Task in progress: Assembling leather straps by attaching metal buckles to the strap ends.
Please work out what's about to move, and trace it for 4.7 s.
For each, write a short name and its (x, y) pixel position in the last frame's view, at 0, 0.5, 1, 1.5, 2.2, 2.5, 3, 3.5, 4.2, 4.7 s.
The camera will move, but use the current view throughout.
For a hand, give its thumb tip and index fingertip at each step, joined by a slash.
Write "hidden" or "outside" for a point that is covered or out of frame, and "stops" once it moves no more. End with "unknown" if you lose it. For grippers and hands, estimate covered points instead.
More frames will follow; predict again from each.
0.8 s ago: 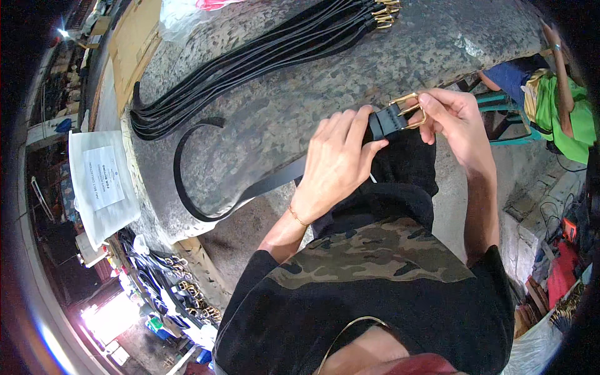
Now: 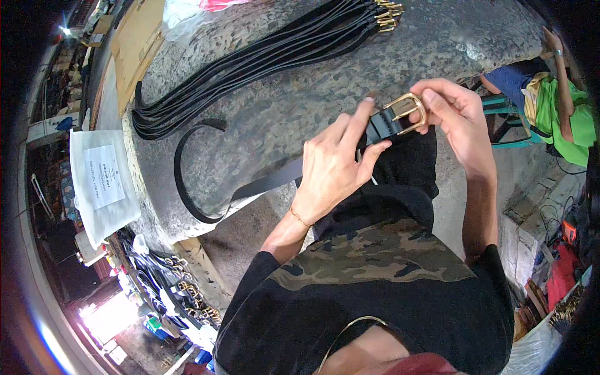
black leather belt with gold buckle: (253, 188) (233, 179) (240, 203) (240, 205) (244, 215) (244, 216) (244, 204) (247, 196) (249, 208) (245, 202)
left hand: (383, 146)/(368, 108) (379, 138)/(364, 109) (363, 143)/(361, 130) (370, 151)/(368, 139) (366, 165)/(362, 152) (372, 172)/(369, 153) (373, 167)/(368, 150) (373, 162)/(367, 154) (366, 161)/(360, 153) (323, 155)/(312, 137)
right hand: (427, 95)/(411, 90) (383, 135)/(377, 108) (371, 140)/(364, 122) (386, 151)/(381, 133) (382, 166)/(369, 139) (381, 176)/(381, 149) (384, 170)/(377, 142) (381, 171)/(380, 146) (389, 156)/(380, 140) (402, 92)/(395, 82)

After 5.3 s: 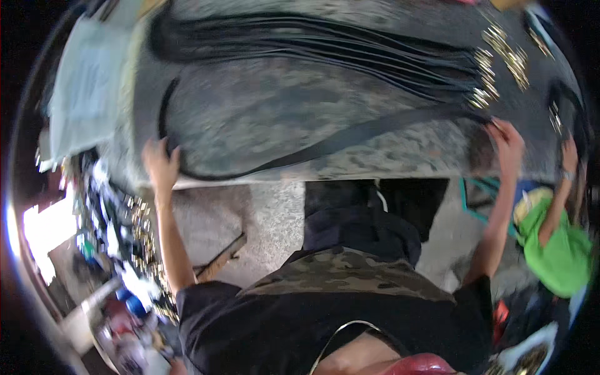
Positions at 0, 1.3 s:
black leather belt with gold buckle: (281, 161) (286, 84)
left hand: (175, 148)/(165, 138) (168, 62)/(153, 67)
right hand: (491, 129)/(493, 120) (476, 131)/(492, 113)

